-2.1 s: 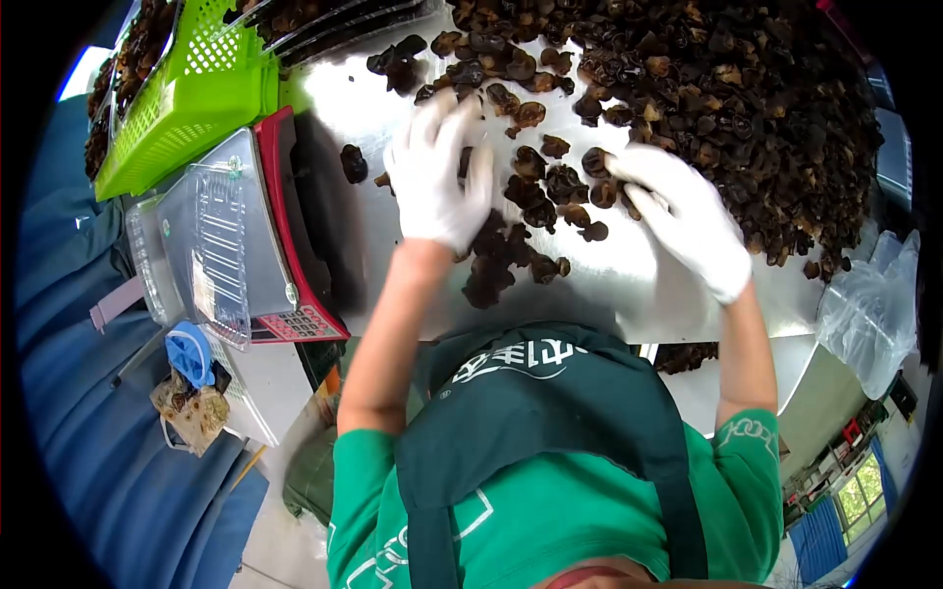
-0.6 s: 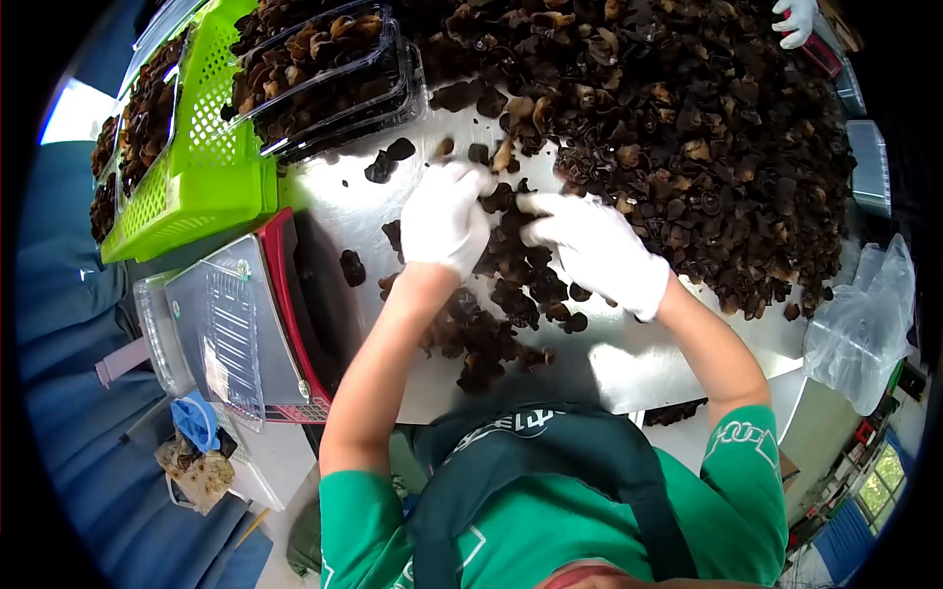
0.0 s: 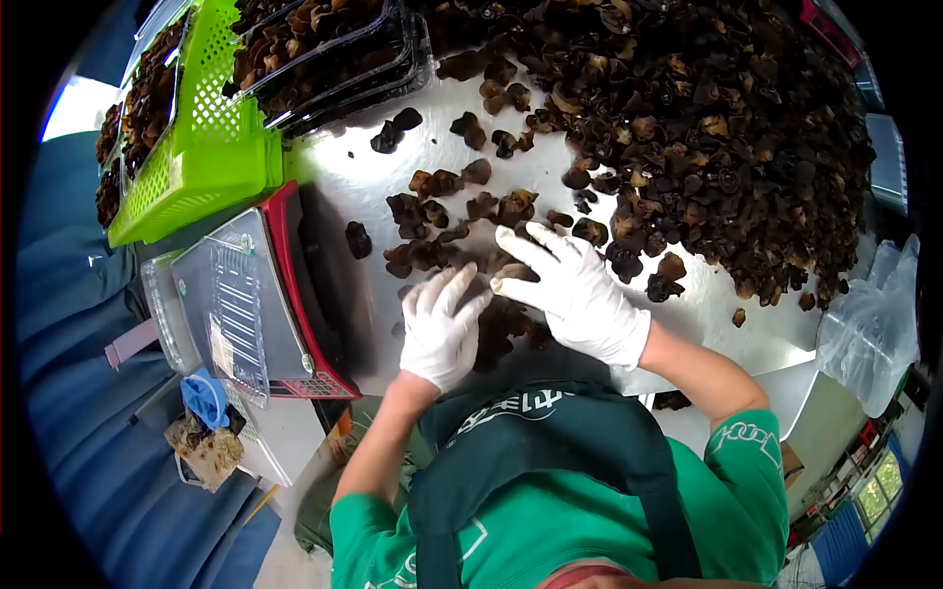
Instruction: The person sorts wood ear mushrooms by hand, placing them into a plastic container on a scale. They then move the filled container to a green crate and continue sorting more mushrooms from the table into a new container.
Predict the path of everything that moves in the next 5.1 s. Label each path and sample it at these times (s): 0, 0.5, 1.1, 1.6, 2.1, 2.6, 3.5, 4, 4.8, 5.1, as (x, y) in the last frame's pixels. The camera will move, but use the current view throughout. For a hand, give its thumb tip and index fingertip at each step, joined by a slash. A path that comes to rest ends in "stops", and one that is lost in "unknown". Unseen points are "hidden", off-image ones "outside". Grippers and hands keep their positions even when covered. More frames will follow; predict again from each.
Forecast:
handful of wood ear mushrooms: (498, 306) (503, 300) (503, 300) (503, 300) (503, 300) (495, 299) (521, 277) stops
left hand: (468, 320)/(487, 294) (435, 327)/(452, 310) (500, 275)/(510, 241) (433, 321)/(427, 298) (497, 271)/(511, 239) (482, 305)/(501, 289) (520, 237)/(521, 198) (531, 277)/(546, 252) (697, 238)/(733, 200) (610, 303)/(643, 300)
right hand: (538, 294)/(501, 277) (524, 97)/(520, 86) (658, 294)/(648, 281) (590, 210)/(577, 197) (670, 370)/(659, 348) (549, 317)/(533, 266) (677, 378)/(659, 358) (646, 281)/(646, 252) (726, 264)/(738, 228) (676, 327)/(667, 305)

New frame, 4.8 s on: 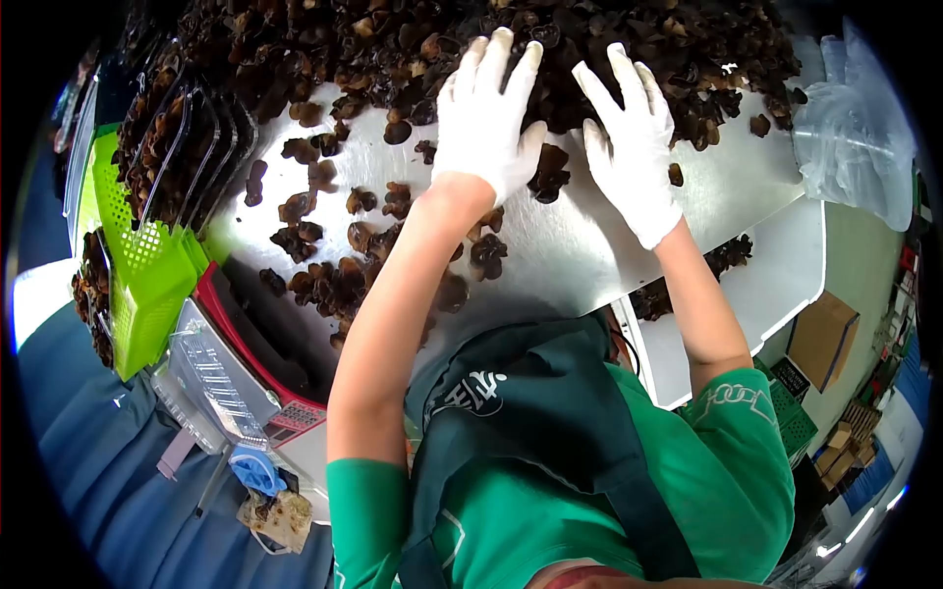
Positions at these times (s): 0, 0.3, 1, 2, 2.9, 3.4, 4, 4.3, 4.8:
handful of wood ear mushrooms: (354, 277) (354, 277) (384, 269) (418, 278) (373, 298) (336, 300) (216, 398) (212, 390) (210, 388)
left hand: (536, 112)/(539, 49) (479, 228)/(510, 207) (461, 290)/(472, 272) (438, 332)/(375, 294) (417, 316)/(351, 274) (383, 307)/(308, 280) (241, 399)/(196, 400) (245, 405)/(194, 403) (233, 415)/(189, 419)
right hand: (599, 120)/(579, 74) (584, 218)/(556, 199) (598, 218)/(596, 189) (490, 279)/(488, 218) (387, 319)/(351, 267) (345, 302)/(302, 263) (212, 408)/(188, 396) (186, 365)/(179, 360) (173, 283)/(172, 266)

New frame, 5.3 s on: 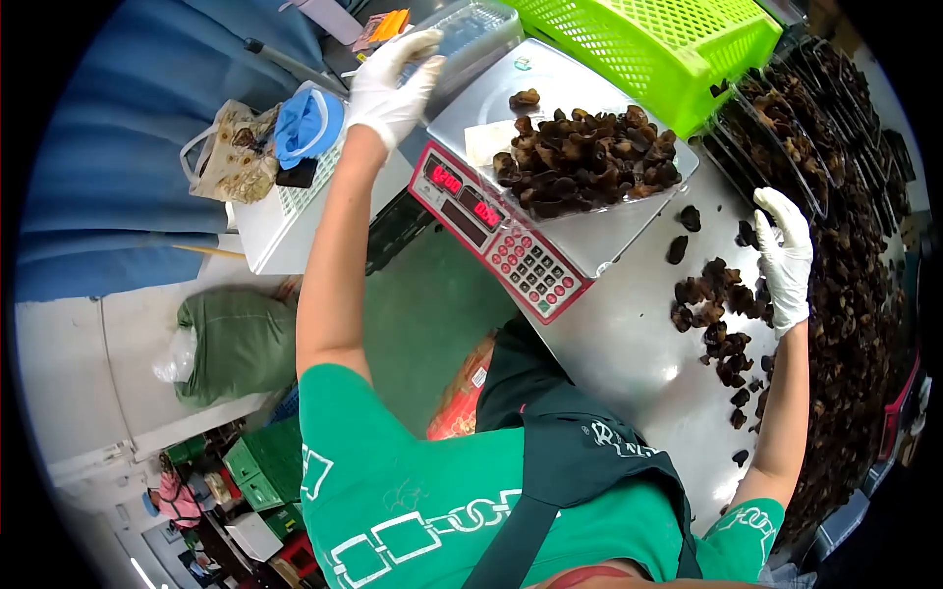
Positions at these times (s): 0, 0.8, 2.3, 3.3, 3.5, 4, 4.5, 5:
clear plastic container: (586, 165) (586, 165) (586, 165) (669, 14) outside stops
clear plastic container: hidden hidden hidden hidden hidden (451, 36) (457, 17) (594, 171)
handful of wood ear mushrooms: (585, 159) (585, 159) (585, 159) (670, 9) outside stops
left hand: (442, 62)/(437, 37) (589, 100)/(608, 85) (606, 237)/(604, 184) outside outside (447, 55)/(444, 55) (441, 31)/(443, 34) (539, 207)/(557, 190)
right hand: (759, 216)/(760, 194) (640, 141)/(624, 115) (733, 184)/(720, 180) (746, 60)/(744, 71) (749, 52)/(750, 48) (723, 239)/(708, 219) (719, 364)/(716, 341) (601, 212)/(611, 161)

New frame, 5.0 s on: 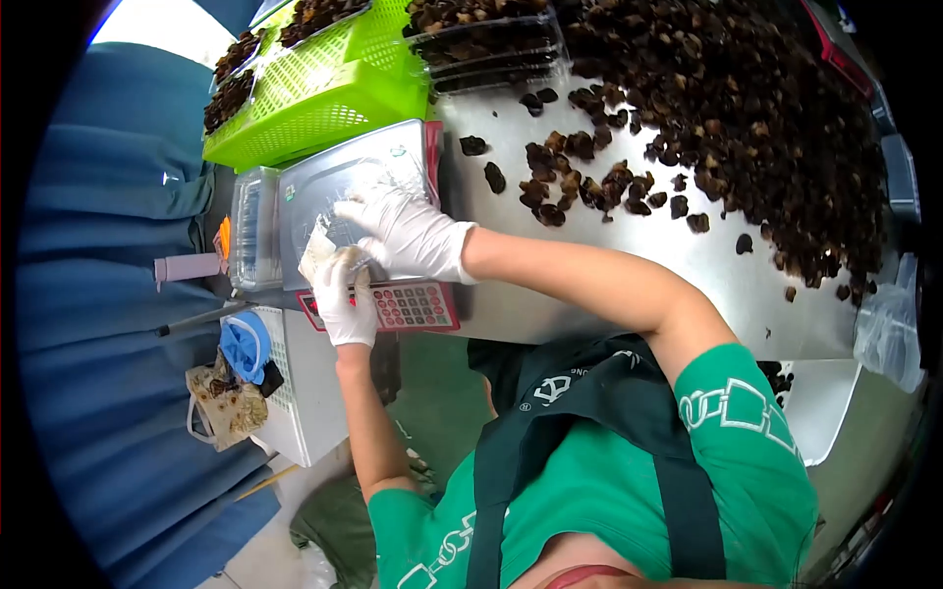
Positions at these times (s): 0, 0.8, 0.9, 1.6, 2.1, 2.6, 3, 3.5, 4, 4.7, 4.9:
clear plastic container: (351, 221) (377, 202) stops
small heap of wood ear mushrooms: (575, 174) (575, 174) (575, 174) (575, 174) (575, 174) (603, 227) (612, 236) stops
left hand: (359, 271)/(354, 252) (507, 218)/(469, 199) (504, 212)/(470, 195) (481, 207)/(469, 183) (540, 161)/(510, 130) (651, 271)/(664, 251) (633, 123)/(609, 76) (530, 144)/(517, 119) (566, 110)/(549, 83) (757, 172)/(776, 138) (763, 194)/(783, 170)
right hand: (364, 242)/(338, 210) (659, 283)/(650, 266) (665, 283)/(656, 266) (609, 230)/(604, 207) (753, 313)/(759, 300) (689, 246)/(698, 213) (652, 237)/(651, 210) (641, 123)/(640, 117) (717, 188)/(719, 187) (794, 194)/(813, 169) (775, 185)/(794, 166)

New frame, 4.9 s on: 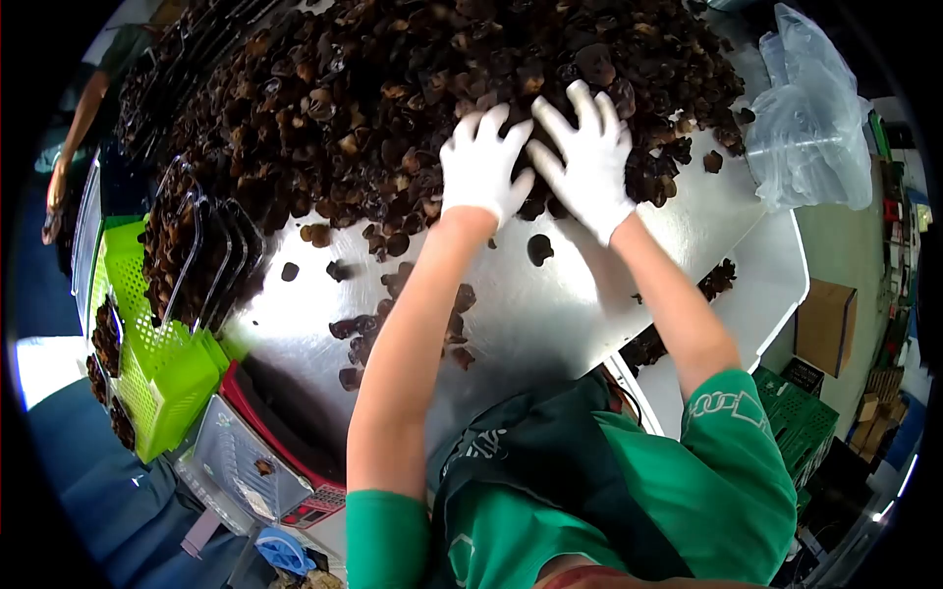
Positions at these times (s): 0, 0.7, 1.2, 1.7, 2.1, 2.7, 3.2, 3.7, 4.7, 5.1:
small heap of wood ear mushrooms: (386, 324) (386, 324) (386, 324) (386, 324) (386, 324) (386, 324) (412, 356) (398, 375) (350, 392) (341, 397)
left hand: (523, 174)/(528, 124) (510, 130)/(517, 78) (449, 225)/(456, 190) (349, 13)/outside (399, 159)/(377, 118) (465, 251)/(432, 176) (450, 397)/(433, 374) (479, 393)/(453, 366) (373, 410)/(339, 396) (397, 336)/(373, 314)
right hand: (532, 147)/(541, 102) (598, 117)/(624, 76) (490, 178)/(487, 130) outside (421, 127)/(400, 77) (495, 188)/(498, 116) (457, 400)/(448, 371) (476, 383)/(449, 346) (412, 439)/(380, 429) (459, 360)/(434, 349)

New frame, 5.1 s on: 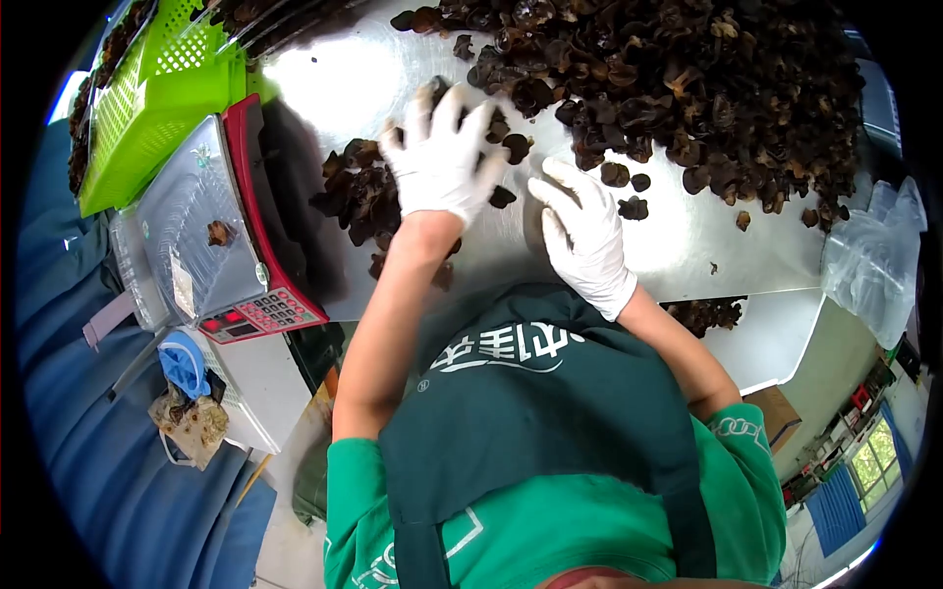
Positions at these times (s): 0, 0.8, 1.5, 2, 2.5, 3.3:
left hand: (494, 147)/(487, 108) (447, 180)/(440, 140) (451, 207)/(449, 189) (457, 204)/(452, 185) (512, 186)/(516, 154) (492, 197)/(501, 167)
right hand: (551, 212)/(538, 182) (531, 164)/(513, 117) (514, 171)/(514, 123) (508, 165)/(516, 118) (645, 282)/(654, 289) (634, 169)/(632, 154)

